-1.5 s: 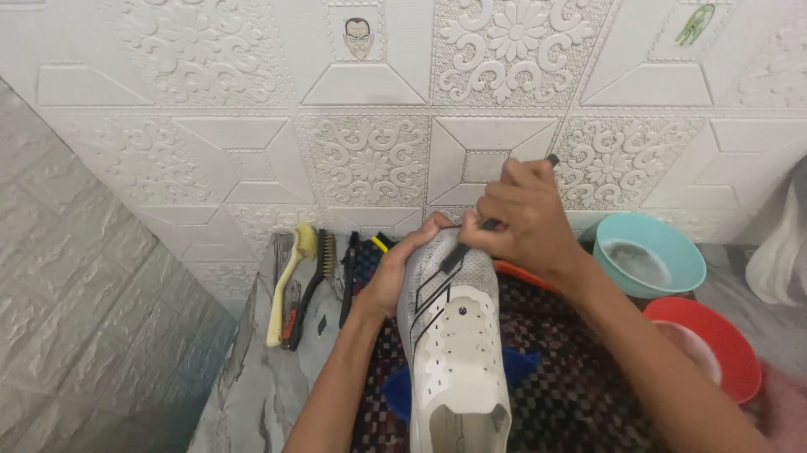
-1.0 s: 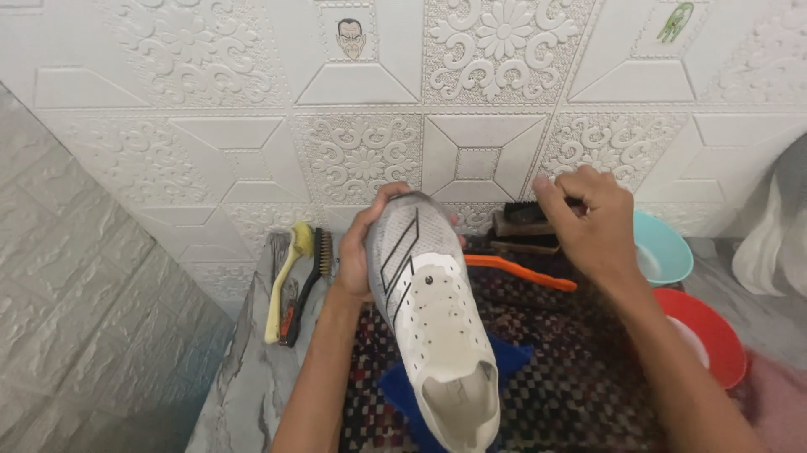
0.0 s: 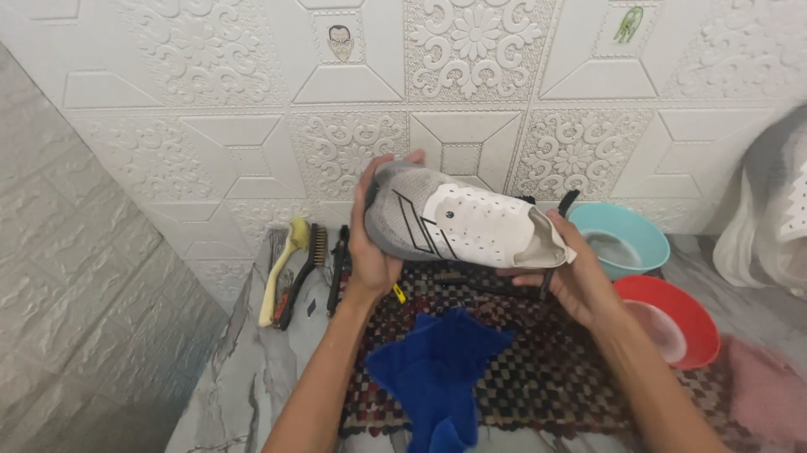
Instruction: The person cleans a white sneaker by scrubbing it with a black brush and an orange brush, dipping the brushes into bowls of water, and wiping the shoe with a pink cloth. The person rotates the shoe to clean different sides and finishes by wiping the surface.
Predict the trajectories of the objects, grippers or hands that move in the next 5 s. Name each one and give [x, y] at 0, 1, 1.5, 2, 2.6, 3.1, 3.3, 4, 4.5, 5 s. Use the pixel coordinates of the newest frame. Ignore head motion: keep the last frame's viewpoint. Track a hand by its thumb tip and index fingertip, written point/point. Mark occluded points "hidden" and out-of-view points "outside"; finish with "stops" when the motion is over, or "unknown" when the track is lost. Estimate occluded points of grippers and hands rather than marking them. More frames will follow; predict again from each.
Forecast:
white and grey sneaker: [464, 224] [502, 256] [455, 230] [454, 234] [463, 241] [457, 232] stops
slim black scrubbing brush: [555, 245] [605, 209] [648, 237] [700, 285] [601, 293] [460, 289] [450, 295] [471, 275] [469, 278] [466, 280]
left hand: [357, 186]/[388, 156] [447, 249]/[455, 230] [418, 258]/[415, 212] [407, 249]/[412, 215] [417, 253]/[426, 219] [413, 255]/[417, 217] [414, 254]/[414, 216] [409, 251]/[409, 222] [412, 256]/[415, 226] [407, 253]/[409, 224]
right hand: [551, 205]/[514, 222] [570, 200]/[573, 216] [655, 239]/[648, 236] [712, 301]/[719, 288] [617, 310]/[605, 289] [423, 319]/[449, 291] [417, 332]/[451, 301] [428, 310]/[457, 280] [426, 310]/[451, 277] [423, 315]/[451, 279]

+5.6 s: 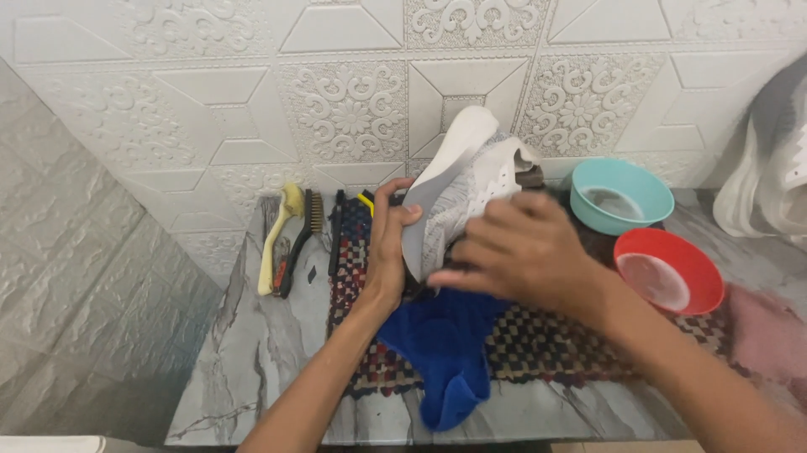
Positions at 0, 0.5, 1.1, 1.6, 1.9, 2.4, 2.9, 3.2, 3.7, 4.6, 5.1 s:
slim black scrubbing brush: [473, 255] [581, 176] [658, 201] [703, 259] [711, 277] [578, 244] [475, 234] [476, 241] [479, 242] [470, 245] [470, 242]
right hand: [428, 288]/[461, 255] [587, 176]/[609, 167] [659, 205]/[650, 199] [719, 272]/[720, 257] [727, 290]/[725, 271] [615, 264]/[584, 243] [466, 251]/[476, 239] [464, 257]/[465, 249] [462, 255]/[467, 246] [452, 253]/[467, 247] [449, 256]/[464, 250]

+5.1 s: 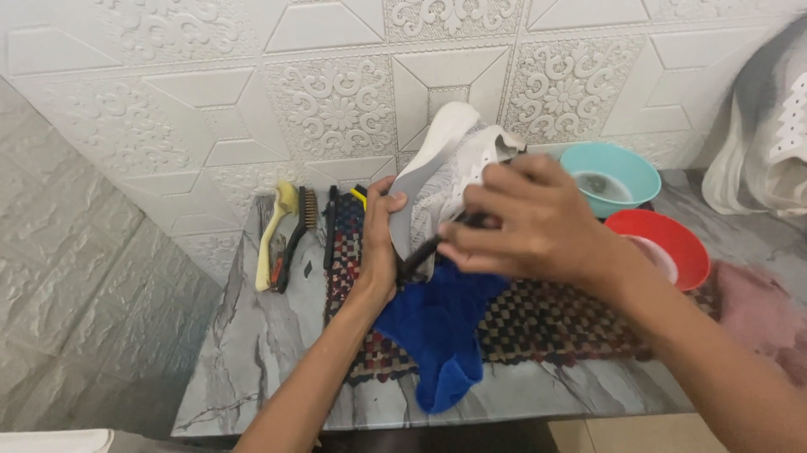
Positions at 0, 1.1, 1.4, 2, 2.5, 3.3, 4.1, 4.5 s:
slim black scrubbing brush: [456, 226] [447, 262] [458, 266] [571, 175] [645, 181] [694, 230] [452, 235] [442, 252]
left hand: [398, 197]/[398, 182] [403, 201]/[401, 179] [393, 197]/[396, 177] [379, 193]/[399, 170] [391, 194]/[412, 174] [389, 193]/[409, 174] [399, 185]/[416, 172] [390, 182]/[408, 170]
right hand: [438, 242]/[451, 235] [421, 267]/[449, 286] [435, 277]/[454, 270] [577, 178]/[596, 163] [646, 181]/[641, 180] [724, 263]/[721, 231] [427, 253]/[460, 243] [418, 263]/[443, 251]

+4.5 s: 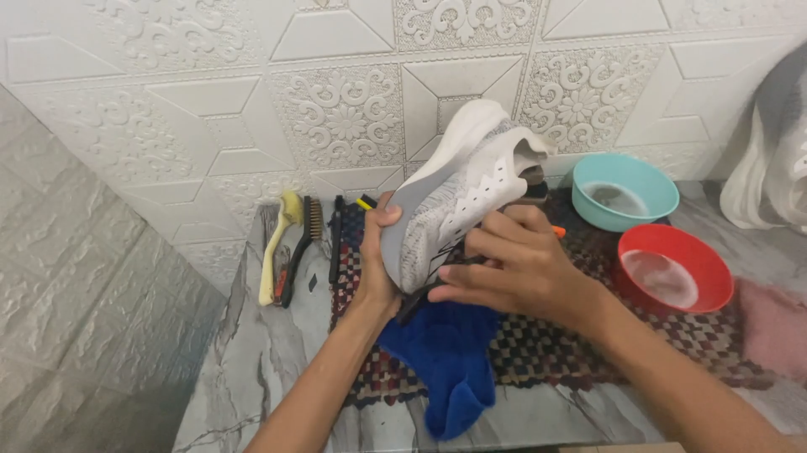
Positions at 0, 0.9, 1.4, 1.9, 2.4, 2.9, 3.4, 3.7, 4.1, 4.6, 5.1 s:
white and grey sneaker: [454, 191] [459, 195] [450, 188] [429, 175] [440, 177] [424, 173] [444, 182] [437, 182] [443, 181] [445, 184] [457, 189]
slim black scrubbing brush: [451, 274] [458, 272] [451, 268] [481, 269] [490, 282] [580, 253] [649, 182] [703, 199] [701, 267] [504, 283] [485, 280]
left hand: [395, 197]/[412, 183] [407, 202]/[424, 182] [396, 196]/[416, 177] [373, 200]/[390, 178] [390, 221]/[400, 186] [373, 218]/[387, 186] [391, 220]/[401, 187] [390, 217]/[401, 186] [396, 217]/[404, 185] [404, 225]/[400, 173] [413, 228]/[417, 174]
right hand: [426, 286]/[453, 273] [439, 284]/[463, 269] [437, 281]/[457, 264] [467, 273]/[474, 256] [483, 298]/[490, 285] [575, 264]/[586, 240] [657, 185]/[644, 178] [726, 211]/[717, 197] [732, 291]/[719, 263] [513, 302]/[506, 285] [472, 295]/[479, 288]

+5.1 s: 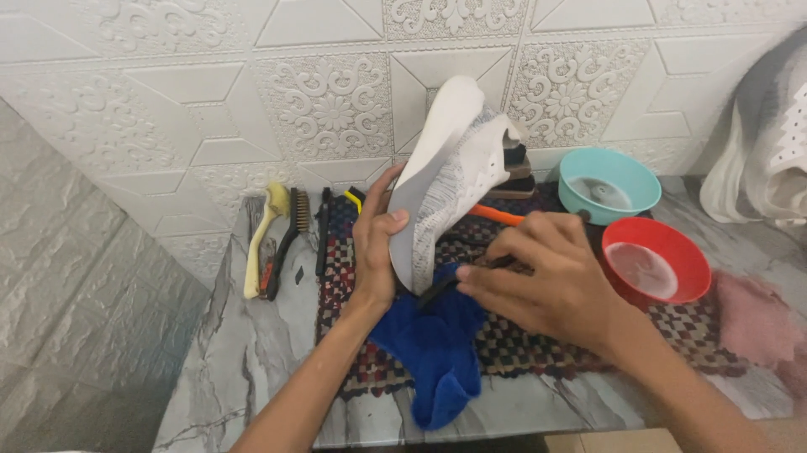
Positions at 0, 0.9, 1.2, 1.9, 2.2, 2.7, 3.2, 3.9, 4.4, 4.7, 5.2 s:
white and grey sneaker: [445, 180] [446, 184] [442, 186] [441, 185] [438, 182] [441, 185] [443, 186] [443, 182] [445, 183] [441, 184] [423, 173]
slim black scrubbing brush: [473, 271] [471, 206] [468, 220] [469, 220] [438, 273] [431, 280] [430, 271] [430, 271] [428, 269] [446, 229] [435, 261]
left hand: [401, 218]/[406, 165] [403, 212]/[411, 169] [401, 210]/[410, 171] [398, 210]/[407, 170] [395, 206]/[402, 167] [396, 207]/[403, 171] [392, 208]/[403, 171] [396, 209]/[405, 171] [393, 209]/[407, 171] [378, 199]/[409, 179] [359, 183]/[389, 169]
right hand: [460, 286]/[466, 279] [433, 237]/[444, 230] [432, 249]/[446, 248] [432, 248]/[436, 245] [415, 288]/[417, 287] [417, 294]/[413, 292] [409, 293]/[409, 285] [415, 290]/[412, 285] [403, 288]/[409, 284] [411, 260]/[422, 249] [414, 277]/[435, 272]

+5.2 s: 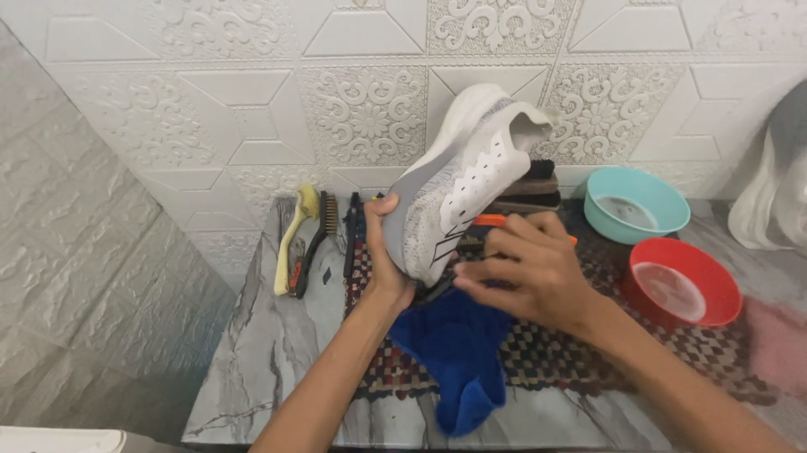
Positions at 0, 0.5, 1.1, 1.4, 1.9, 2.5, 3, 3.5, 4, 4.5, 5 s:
white and grey sneaker: [462, 182] [447, 169] [464, 185] [469, 184] [460, 185] [421, 160] [399, 163] [385, 148] [474, 188] stops
slim black scrubbing brush: [473, 268] [499, 265] [542, 200] [599, 182] [663, 210] [708, 281] [533, 284] [503, 264] [495, 254] [472, 294] [463, 292]
left hand: [402, 188]/[426, 177] [380, 201]/[399, 163] [412, 217]/[466, 184] [409, 222]/[450, 173] [404, 226]/[427, 177] [386, 196]/[400, 167] [381, 207]/[352, 167] [352, 179]/[355, 146] [435, 206]/[437, 162] [431, 199]/[442, 183] [434, 195]/[445, 183]
right hand: [452, 282]/[471, 278] [479, 269]/[486, 261] [546, 209]/[536, 198] [614, 200]/[604, 172] [673, 211]/[664, 212] [763, 336]/[735, 289] [529, 296]/[536, 294] [488, 271]/[501, 274] [482, 264]/[509, 275] [455, 300]/[473, 307] [454, 298]/[459, 300]

